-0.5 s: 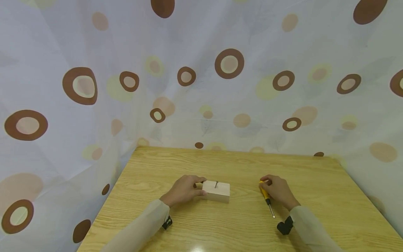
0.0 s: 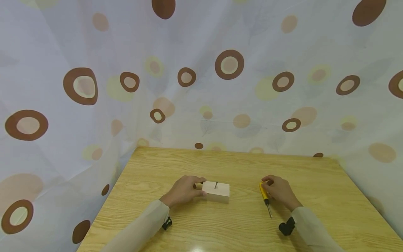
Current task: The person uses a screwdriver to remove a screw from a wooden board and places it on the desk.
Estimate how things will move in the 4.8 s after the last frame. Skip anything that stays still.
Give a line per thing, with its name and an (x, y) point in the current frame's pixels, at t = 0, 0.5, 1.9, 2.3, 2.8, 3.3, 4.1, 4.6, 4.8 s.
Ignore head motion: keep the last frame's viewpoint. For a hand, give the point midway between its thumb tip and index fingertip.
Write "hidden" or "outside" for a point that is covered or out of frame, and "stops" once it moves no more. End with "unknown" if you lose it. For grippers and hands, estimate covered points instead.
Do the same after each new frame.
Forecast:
right hand: (263, 180) (263, 176) (234, 172) (223, 177) (220, 179) stops

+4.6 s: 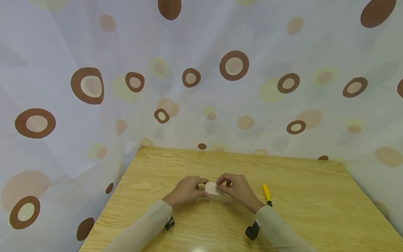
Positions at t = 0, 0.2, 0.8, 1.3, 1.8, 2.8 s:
small dark screw: (219, 187) (219, 187) (225, 184) (236, 184) (244, 187) (245, 194)
right hand: (221, 183) (221, 182) (226, 178) (236, 177) (244, 180) (248, 191)

